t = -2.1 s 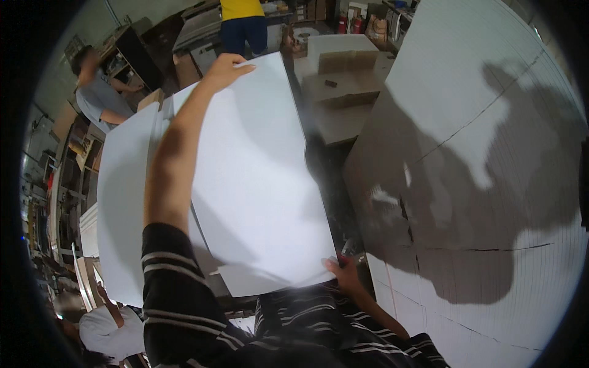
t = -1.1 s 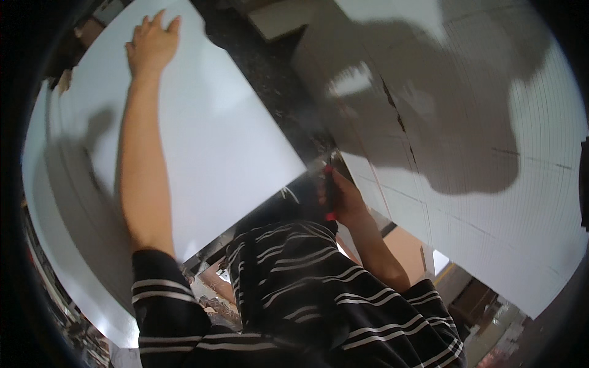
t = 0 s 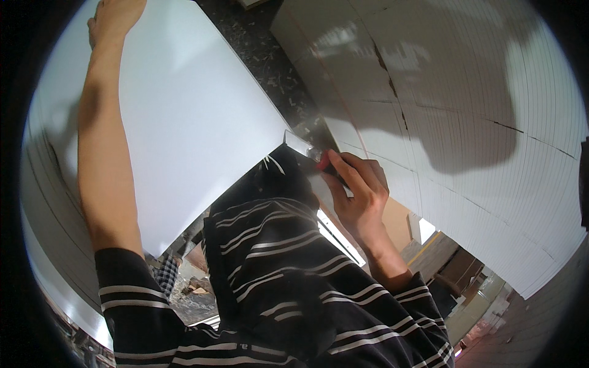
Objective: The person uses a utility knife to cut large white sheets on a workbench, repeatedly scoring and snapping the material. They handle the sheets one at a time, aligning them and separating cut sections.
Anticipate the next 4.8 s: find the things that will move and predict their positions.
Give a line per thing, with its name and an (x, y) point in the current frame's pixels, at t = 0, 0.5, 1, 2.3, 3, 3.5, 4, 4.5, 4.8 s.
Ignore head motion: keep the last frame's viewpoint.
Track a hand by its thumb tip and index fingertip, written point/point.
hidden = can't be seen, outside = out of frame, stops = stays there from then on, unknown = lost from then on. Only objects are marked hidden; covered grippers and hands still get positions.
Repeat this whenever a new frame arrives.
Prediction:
large white panel with a curved notch: (170, 110) (174, 112) hidden (168, 102) (158, 91) stops
red and black utility knife: (324, 161) (320, 152) (316, 138) (267, 71) (218, 12) outside (211, 1) outside outside
right hand: (333, 176)/(332, 154) (330, 170)/(330, 146) (331, 152)/(329, 131) (296, 93)/(291, 69) (262, 28)/(249, 10) (242, 12)/outside (248, 13)/outside (240, 7)/outside outside

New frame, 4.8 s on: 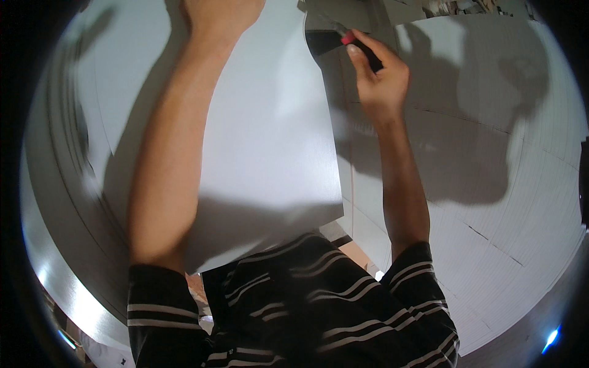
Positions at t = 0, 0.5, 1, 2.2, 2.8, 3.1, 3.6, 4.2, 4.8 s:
red and black utility knife: (348, 39) (370, 100) (340, 80) (334, 70) (338, 73) (334, 68) (323, 40) (344, 86) (340, 85)
left hand: outside outside outside outside outside outside outside (302, 51)/outside (300, 75)/outside
right hand: (351, 49)/(355, 32) (369, 108)/(364, 91) (349, 87)/(335, 68) (346, 78)/(334, 60) (348, 81)/(337, 62) (339, 79)/(332, 58) (327, 51)/(324, 33) (350, 95)/(339, 74) (347, 94)/(336, 72)

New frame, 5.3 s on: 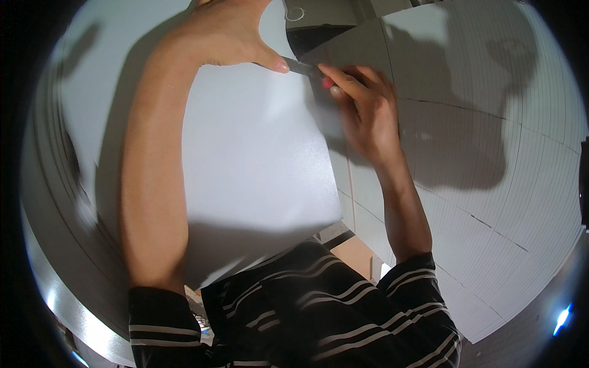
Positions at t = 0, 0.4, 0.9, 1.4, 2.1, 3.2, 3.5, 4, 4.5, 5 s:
large white panel with a curved notch: (222, 116) (222, 117) (222, 118) (222, 117) (221, 117) (222, 118) (215, 112) (204, 107) (202, 112) (200, 115)
red and black utility knife: (328, 81) (326, 77) (328, 80) (326, 80) (322, 75) (375, 68) (331, 75) (300, 43) (296, 44) (293, 41)
right hand: (335, 92)/(321, 68) (338, 85)/(324, 65) (335, 88)/(321, 67) (335, 93)/(321, 70) (329, 85)/(317, 64) (373, 72)/(374, 56) (336, 83)/(333, 61) (308, 52)/(303, 33) stops

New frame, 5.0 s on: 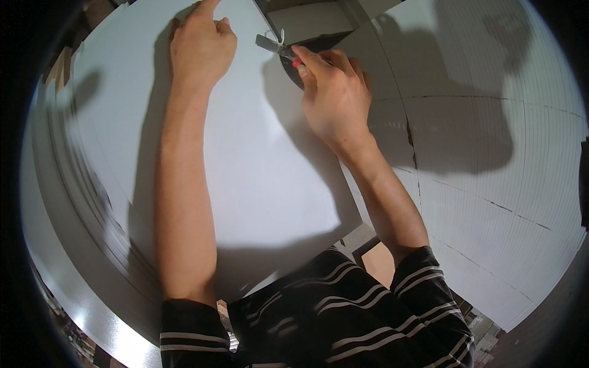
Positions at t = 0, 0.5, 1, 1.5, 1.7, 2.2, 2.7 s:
large white panel with a curved notch: (221, 138) (224, 132) (225, 130) (236, 135) (246, 136) (220, 130) (218, 127)
red and black utility knife: (296, 61) (303, 46) (300, 28) outside outside outside (341, 83)
left hand: (220, 20)/outside (224, 23)/outside (263, 32)/outside (268, 43)/(248, 12) (275, 48)/(258, 18) (259, 47)/(241, 20) (179, 35)/(172, 20)
right hand: (307, 69)/(300, 52) (310, 53)/(301, 38) (306, 35)/(296, 20) (299, 5)/outside outside outside (316, 69)/(317, 66)

